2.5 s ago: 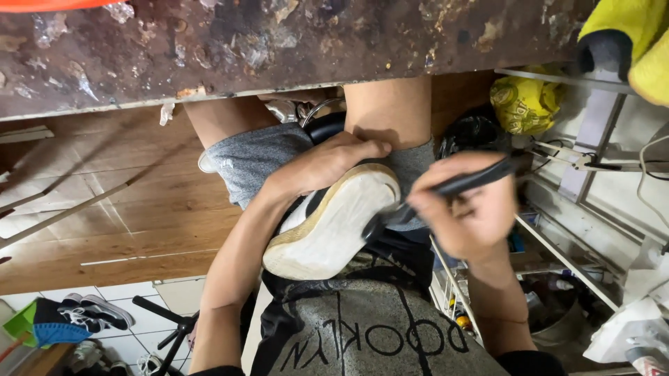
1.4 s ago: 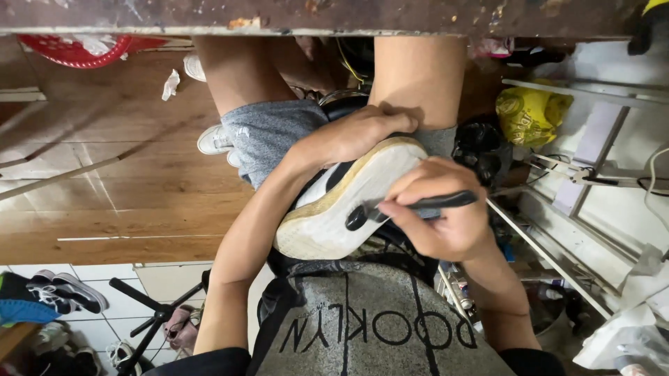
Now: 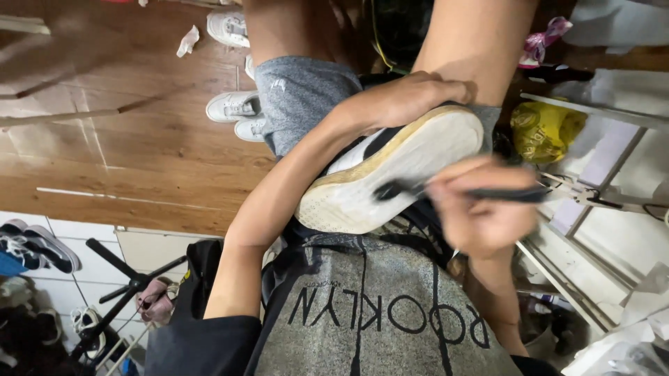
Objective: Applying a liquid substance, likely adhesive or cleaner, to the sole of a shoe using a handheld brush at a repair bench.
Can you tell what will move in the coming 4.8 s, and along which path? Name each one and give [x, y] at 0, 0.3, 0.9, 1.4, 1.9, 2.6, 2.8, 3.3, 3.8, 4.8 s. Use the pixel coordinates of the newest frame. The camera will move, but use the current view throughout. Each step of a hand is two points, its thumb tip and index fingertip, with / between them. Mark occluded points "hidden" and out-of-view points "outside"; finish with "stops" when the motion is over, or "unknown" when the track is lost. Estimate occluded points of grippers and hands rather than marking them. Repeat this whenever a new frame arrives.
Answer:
black sneaker with white sole: [389, 170] [390, 169] [409, 184] [471, 175] [496, 225] [502, 236] [499, 232] [505, 233] [498, 226] [512, 221]
black long-handled brush: [458, 192] [513, 178] [609, 197] [665, 268] outside [617, 369] [641, 343] [637, 340] [637, 336] [634, 342]
left hand: [469, 85]/[454, 119] [480, 91]/[450, 125] [493, 116]/[452, 148] [536, 115]/[477, 139] [513, 190]/[482, 190] [533, 191]/[473, 206] [532, 196]/[472, 208] [547, 198]/[476, 209] [541, 189]/[478, 202] [556, 186]/[485, 203]
right hand: [444, 180]/[464, 178] [505, 168]/[530, 163] [592, 177]/[630, 184] outside outside [605, 361]/[626, 335] outside/[572, 329] outside/[603, 317] outside/[602, 321] [648, 374]/[612, 318]

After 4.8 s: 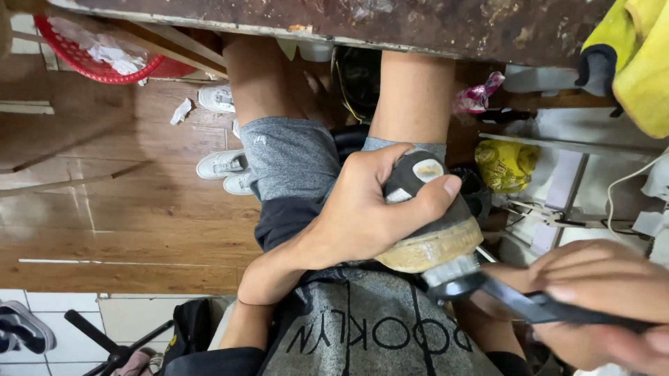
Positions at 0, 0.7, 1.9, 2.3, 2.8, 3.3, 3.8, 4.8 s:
black sneaker with white sole: [430, 214] [425, 218] [420, 197] [427, 205] [431, 216] [440, 216] [438, 213] [433, 210]
black long-handled brush: [554, 311] [531, 322] [522, 309] [559, 296] [564, 311] [560, 319] [566, 308] [575, 290]
left hand: [453, 184]/[410, 204] [444, 186]/[404, 203] [408, 172]/[376, 189] [417, 185]/[384, 198] [422, 194]/[386, 205] [431, 189]/[402, 203] [430, 186]/[399, 200] [424, 182]/[402, 196]
right hand: [568, 336]/[536, 295] [584, 334]/[527, 287] [586, 305]/[542, 276] [644, 307]/[575, 278] [664, 316]/[607, 291] [615, 315]/[529, 306] outside/[549, 307] [668, 329]/[561, 309]

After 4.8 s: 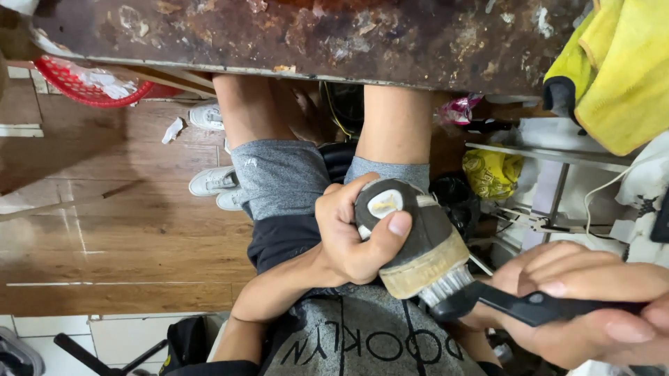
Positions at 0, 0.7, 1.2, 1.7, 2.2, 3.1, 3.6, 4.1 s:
black sneaker with white sole: [412, 239] [395, 225] [377, 196] [359, 199] [362, 215] [385, 187] [386, 194] [384, 193]
black long-handled brush: [544, 309] [507, 321] [506, 261] [505, 219] [477, 232] [431, 195] [466, 192] [465, 194]
left hand: [401, 215]/[384, 224] [376, 197]/[377, 206] [293, 184]/[317, 165] [274, 183]/[299, 181] [288, 209]/[316, 218] [308, 203]/[339, 207] [326, 198]/[349, 206] [365, 165]/[368, 193]
right hand: [617, 348]/[535, 325] [563, 334]/[522, 311] [496, 248]/[535, 247] [542, 225]/[539, 210] [476, 223]/[498, 219] [420, 190]/[436, 189] [466, 182]/[479, 184] [461, 184]/[485, 178]

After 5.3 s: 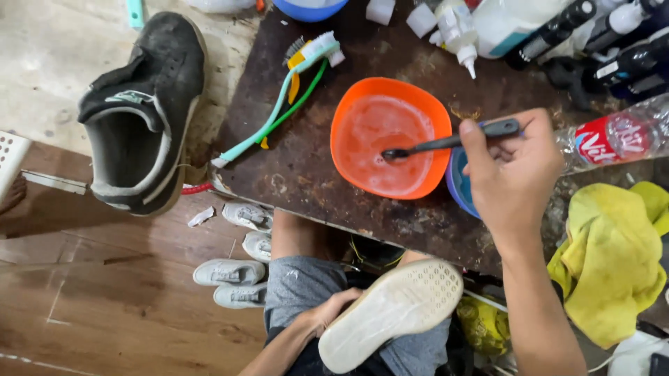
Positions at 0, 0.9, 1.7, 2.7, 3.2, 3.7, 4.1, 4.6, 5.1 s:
black sneaker with white sole: [389, 313] [390, 314] [392, 316] [404, 334] [403, 330] [408, 332] [410, 337] [403, 337] [404, 331]
black long-handled brush: [452, 141] [570, 181] [594, 202] [496, 330] [470, 345] [472, 344] [504, 326] [485, 347] [474, 355]
left hand: [366, 294]/[374, 312] [367, 299]/[369, 316] [372, 300]/[381, 321] [389, 309]/[382, 336] [385, 307]/[378, 332] [391, 309]/[384, 334] [392, 315]/[381, 344] [388, 312]/[379, 345] [391, 308]/[381, 340]
right hand: [467, 123]/[494, 138] [617, 180]/[630, 201] [646, 213]/[656, 223] [504, 326]/[504, 327] [485, 339]/[493, 340] [497, 338]/[502, 339] [508, 326]/[512, 326] [502, 340]/[502, 339] [485, 348]/[498, 350]

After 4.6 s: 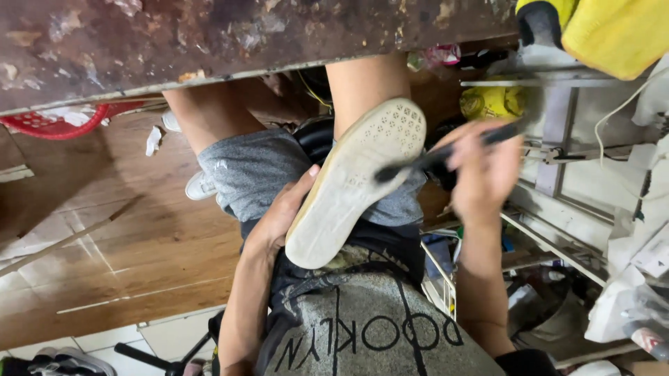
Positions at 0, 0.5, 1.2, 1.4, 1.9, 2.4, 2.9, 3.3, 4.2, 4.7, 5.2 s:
black long-handled brush: [450, 153] [434, 169] [449, 150] [435, 171] [445, 170] [456, 165] [487, 142] [433, 180] [411, 176] [393, 183] [454, 155]
left hand: [325, 162]/[330, 199] [324, 156]/[331, 194] [330, 157]/[337, 192] [335, 147]/[343, 184] [330, 149]/[338, 184] [330, 147]/[343, 177] [330, 152]/[336, 187] [331, 160]/[336, 193] [329, 170]/[327, 203] [332, 169]/[328, 205] [334, 165]/[334, 197]
right hand: [469, 135]/[471, 134] [447, 155]/[466, 150] [442, 149]/[452, 143] [441, 158]/[452, 152] [462, 157]/[471, 153] [460, 152]/[471, 147] [483, 141]/[491, 136] [442, 165]/[452, 161] [413, 165]/[423, 159] [397, 167]/[408, 160] [440, 149]/[452, 150]

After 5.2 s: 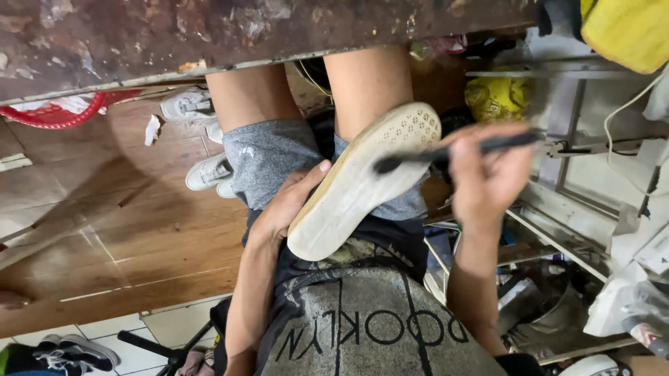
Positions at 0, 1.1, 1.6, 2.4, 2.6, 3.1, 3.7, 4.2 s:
black sneaker with white sole: [362, 180] [364, 178] [362, 184] [362, 180] [361, 182] [366, 181] [372, 176] [376, 182]
black long-handled brush: [458, 151] [441, 154] [424, 173] [394, 177] [438, 134] [478, 158] [499, 165] [498, 152]
left hand: [336, 162]/[336, 194] [339, 157]/[335, 194] [341, 159]/[337, 196] [340, 159]/[337, 195] [340, 158]/[337, 195] [333, 164]/[341, 189] [342, 158]/[344, 192] [351, 155]/[349, 192]
right hand: [444, 145]/[456, 146] [431, 152]/[442, 152] [411, 165]/[426, 162] [400, 152]/[410, 147] [432, 130]/[440, 126] [479, 153]/[489, 153] [494, 160]/[510, 160] [503, 140]/[513, 138]

